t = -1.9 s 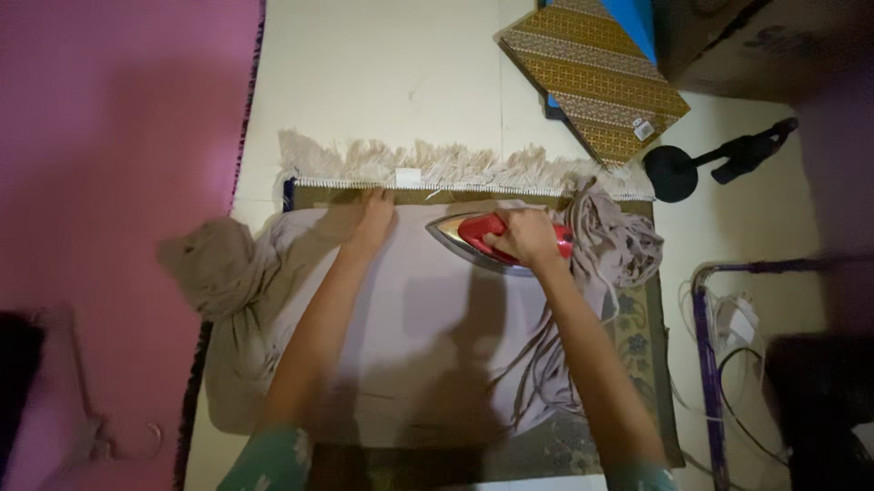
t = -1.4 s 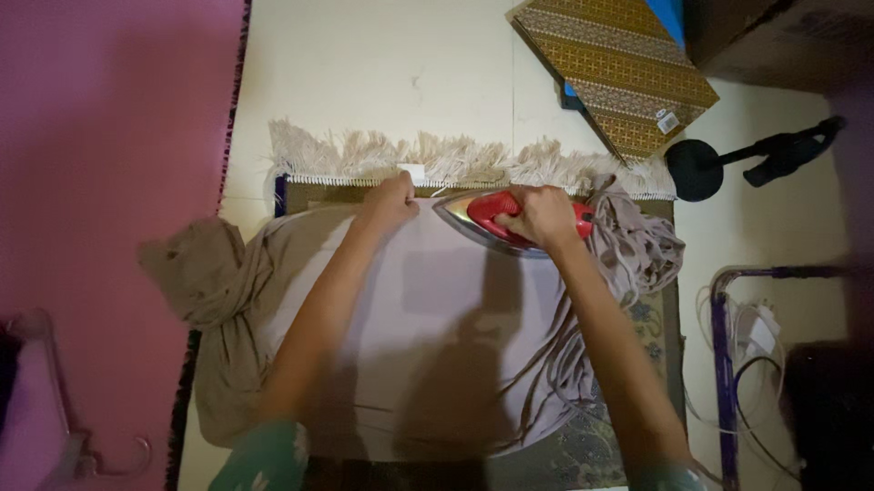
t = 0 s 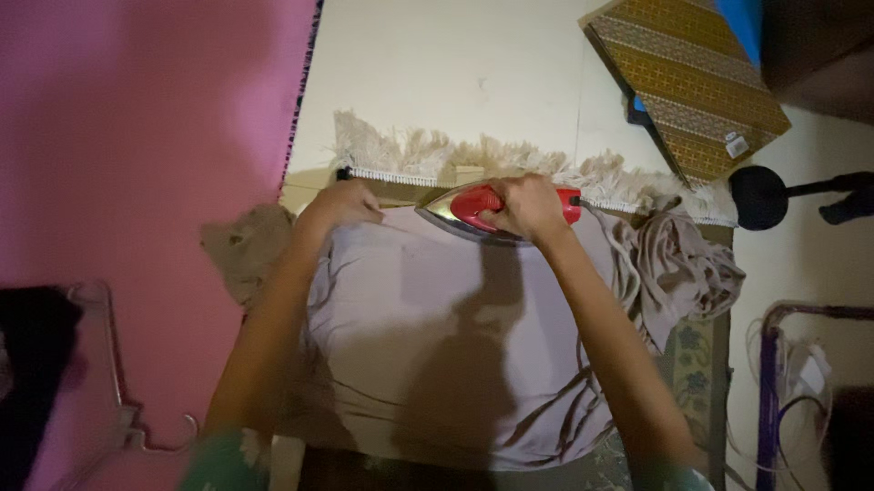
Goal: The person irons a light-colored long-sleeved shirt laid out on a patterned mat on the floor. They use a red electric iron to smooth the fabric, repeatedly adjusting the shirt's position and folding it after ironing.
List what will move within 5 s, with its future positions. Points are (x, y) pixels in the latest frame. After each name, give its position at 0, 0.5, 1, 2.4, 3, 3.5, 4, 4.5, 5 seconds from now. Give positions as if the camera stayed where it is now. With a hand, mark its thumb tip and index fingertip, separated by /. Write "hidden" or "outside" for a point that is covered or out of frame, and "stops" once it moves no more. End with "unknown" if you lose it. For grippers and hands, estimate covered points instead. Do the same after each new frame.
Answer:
red electric iron: (498, 210) (450, 209) (404, 209) (576, 234) (445, 228) (468, 235) (551, 256) (497, 268) (410, 264)
light mauve shirt: (462, 316) (459, 319) (461, 318) (463, 337) stops
left hand: (378, 220)/(374, 214) (337, 223)/(325, 220) (312, 227)/(305, 219) (373, 226)/(378, 214) (366, 288)/(360, 272) (362, 312)/(362, 299) (357, 304)/(356, 295) (347, 331)/(348, 322) (340, 335)/(337, 326)
right hand: (482, 216)/(492, 193) (435, 215)/(446, 193) (386, 213)/(396, 192) (559, 230)/(571, 210) (430, 237)/(444, 215) (454, 240)/(467, 220) (535, 259)/(545, 231) (483, 279)/(503, 258) (391, 269)/(398, 241)

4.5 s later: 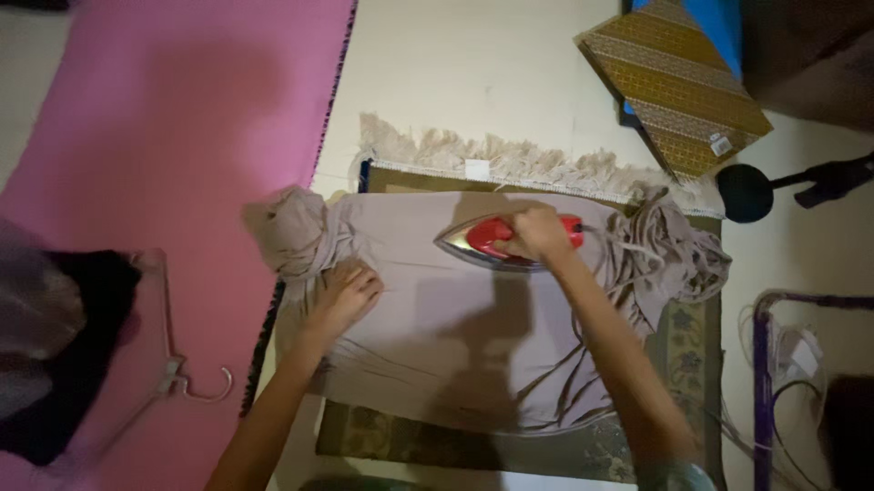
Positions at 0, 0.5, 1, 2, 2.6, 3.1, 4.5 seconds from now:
red electric iron: (509, 239) (432, 236) (503, 249) (480, 272) (417, 274) (508, 269) (440, 257)
left hand: (378, 297)/(378, 288) (371, 300)/(369, 292) (375, 301)/(375, 291) (354, 312)/(353, 302) (352, 314)/(338, 306) (389, 302)/(384, 277) (382, 314)/(354, 277)
right hand: (497, 248)/(514, 230) (415, 241)/(421, 217) (488, 256)/(503, 238) (465, 284)/(472, 257) (398, 284)/(414, 265) (493, 267)/(510, 256) (422, 262)/(435, 242)

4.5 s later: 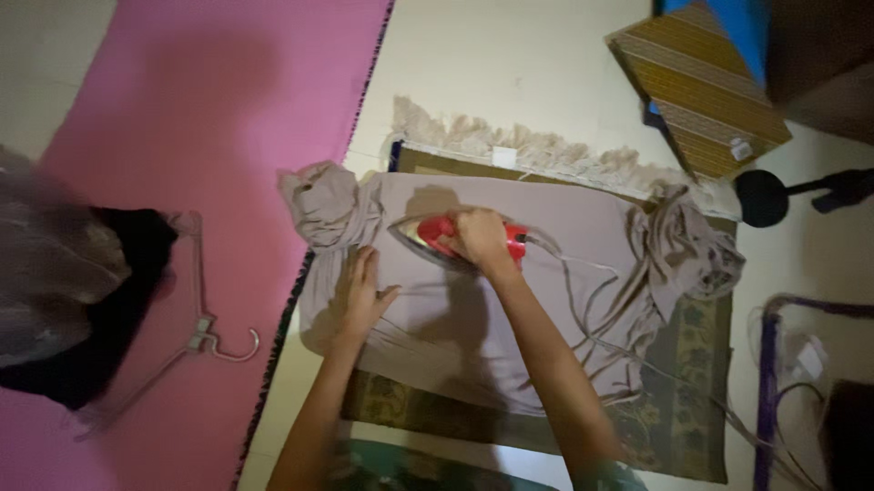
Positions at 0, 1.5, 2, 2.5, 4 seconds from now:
red electric iron: (457, 239) (466, 280) (426, 283) (439, 282) (482, 247)
left hand: (397, 289)/(373, 252) (360, 350)/(367, 334) (358, 351)/(364, 340) (369, 358)/(369, 335) (398, 288)/(401, 266)
right hand: (439, 242)/(453, 224) (450, 289)/(462, 267) (408, 291)/(428, 274) (420, 287)/(435, 270) (461, 237)/(479, 226)

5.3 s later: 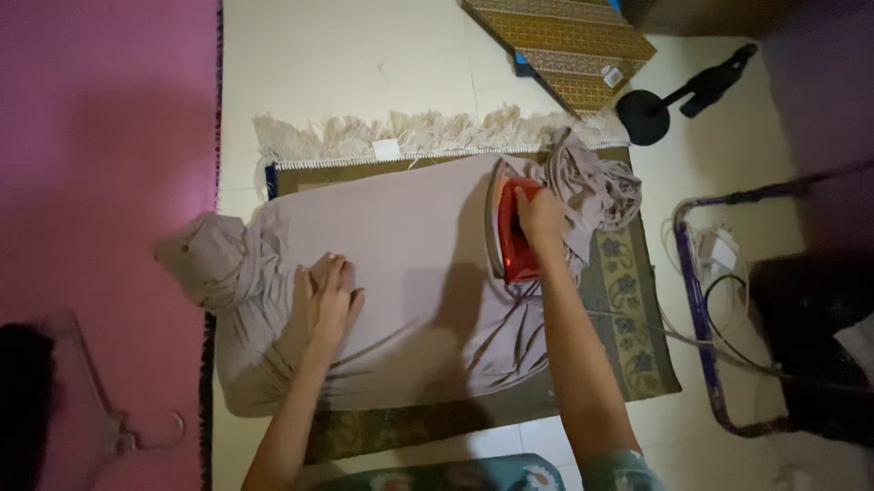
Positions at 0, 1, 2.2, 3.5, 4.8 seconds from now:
red electric iron: (513, 225) (429, 213) (347, 238) (466, 240) (670, 274)
left hand: (362, 294)/(349, 267) (300, 254)/(297, 237) (266, 250)/(261, 244) (365, 251)/(360, 252) (580, 362)/(580, 342)
right hand: (519, 192)/(539, 203) (408, 215)/(432, 198) (322, 242)/(350, 226) (442, 216)/(468, 214) (666, 296)/(683, 290)

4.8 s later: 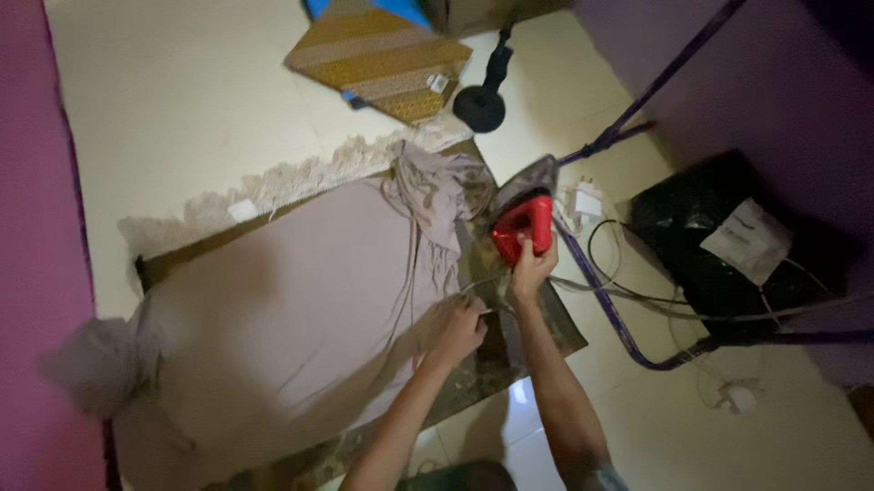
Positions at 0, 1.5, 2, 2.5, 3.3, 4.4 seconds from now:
red electric iron: (523, 218) (502, 158) (510, 146) (505, 155) (510, 239) (510, 294)
left hand: (483, 325)/(479, 308) (398, 272)/(394, 262) (471, 206)/(469, 198) (477, 198)/(474, 188) (558, 396)/(555, 390) (517, 319)/(507, 309)
right hand: (526, 239)/(538, 228) (430, 226)/(442, 212) (516, 140)/(538, 126) (519, 146)/(525, 129) (523, 244)/(526, 225) (506, 316)/(510, 298)

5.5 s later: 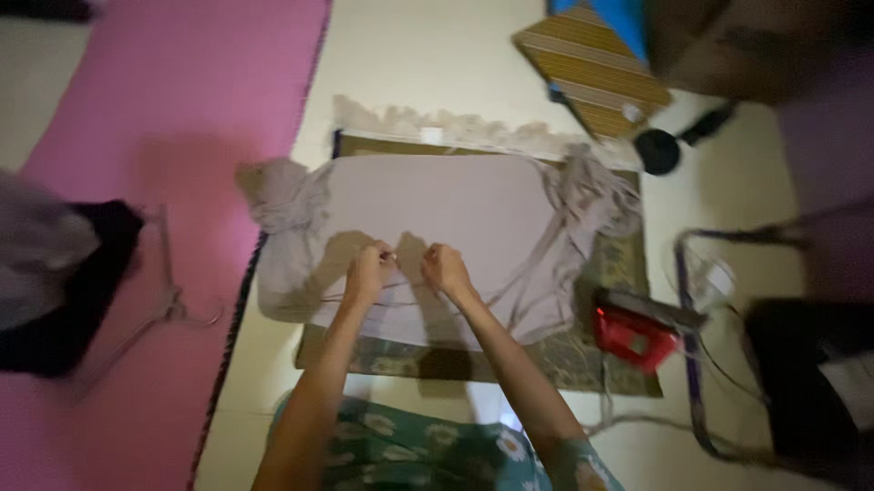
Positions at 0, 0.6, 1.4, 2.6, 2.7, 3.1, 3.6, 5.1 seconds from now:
light mauve shirt: (437, 241) (443, 262) (450, 289) (519, 24) (493, 1) (388, 173) (417, 172) (348, 192)
left hand: (394, 259)/(393, 258) (360, 215)/(353, 205) (432, 223)/(425, 218) outside unknown
right hand: (425, 259)/(427, 258) (425, 263)/(434, 257) (408, 337)/(416, 320) outside outside (380, 107)/(390, 23) (423, 87)/(417, 77) (355, 249)/(354, 221)

